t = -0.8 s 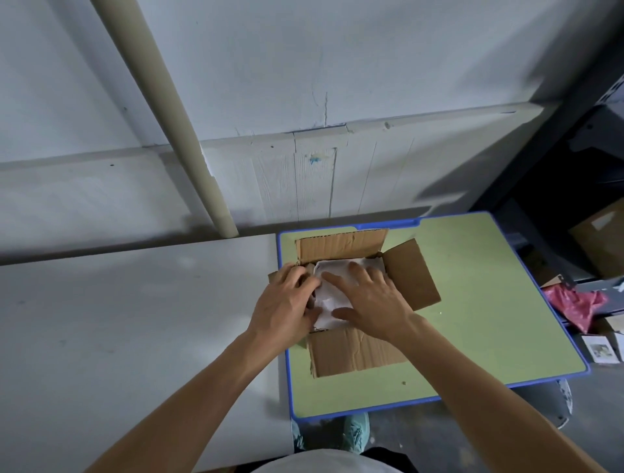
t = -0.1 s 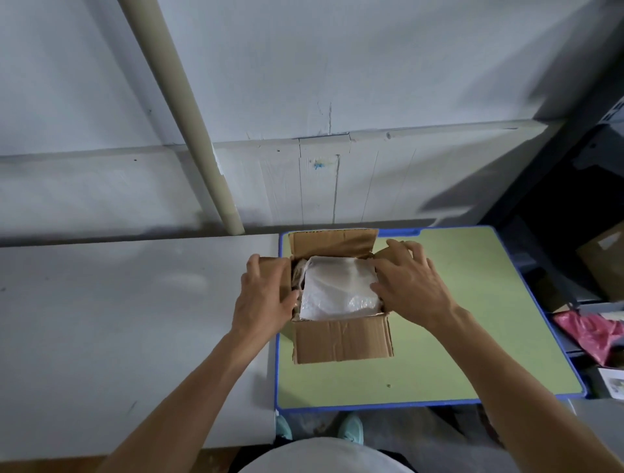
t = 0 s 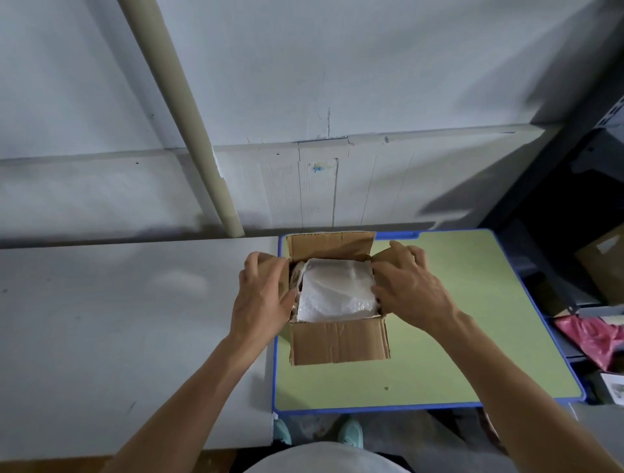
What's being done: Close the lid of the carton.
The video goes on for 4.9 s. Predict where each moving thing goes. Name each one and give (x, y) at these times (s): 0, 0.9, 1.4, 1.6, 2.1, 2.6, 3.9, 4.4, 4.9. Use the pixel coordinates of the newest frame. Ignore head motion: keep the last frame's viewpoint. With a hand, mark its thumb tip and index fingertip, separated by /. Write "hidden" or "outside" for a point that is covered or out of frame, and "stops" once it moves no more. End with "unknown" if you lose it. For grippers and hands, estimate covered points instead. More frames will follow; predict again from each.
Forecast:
brown cardboard carton: (334, 293) (335, 293) (337, 293) (335, 293) (335, 305) (335, 305) (333, 293) stops
left hand: (293, 290)/(287, 265) (337, 300)/(330, 270) (329, 270)/(313, 247) (316, 260)/(300, 219) (310, 292)/(313, 273) (307, 326)/(308, 294) (336, 299)/(320, 260) (336, 328)/(329, 260) (339, 327)/(330, 262)
right hand: (377, 287)/(374, 269) (348, 305)/(348, 264) (369, 280)/(352, 231) (364, 282)/(358, 225) (363, 297)/(357, 276) (357, 322)/(359, 278) (353, 289)/(355, 261) (341, 326)/(341, 259) (334, 325)/(339, 257)

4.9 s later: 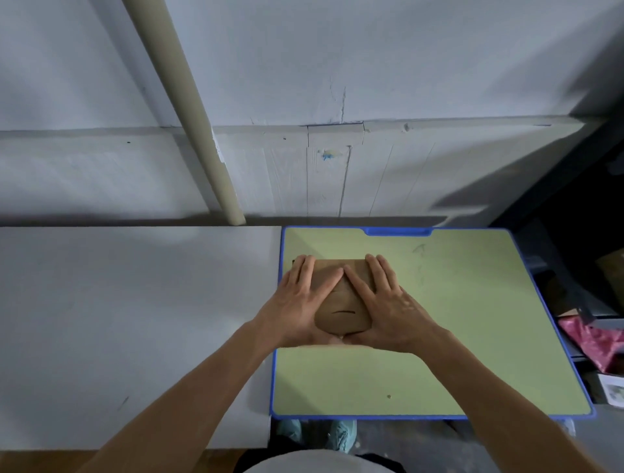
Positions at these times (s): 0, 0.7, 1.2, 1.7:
left hand: (345, 339)/(338, 267) (338, 340)/(351, 264) (330, 339)/(340, 260) (339, 339)/(343, 264)
right hand: (340, 338)/(349, 262) (364, 339)/(358, 262) (357, 338)/(347, 260) (356, 337)/(354, 262)

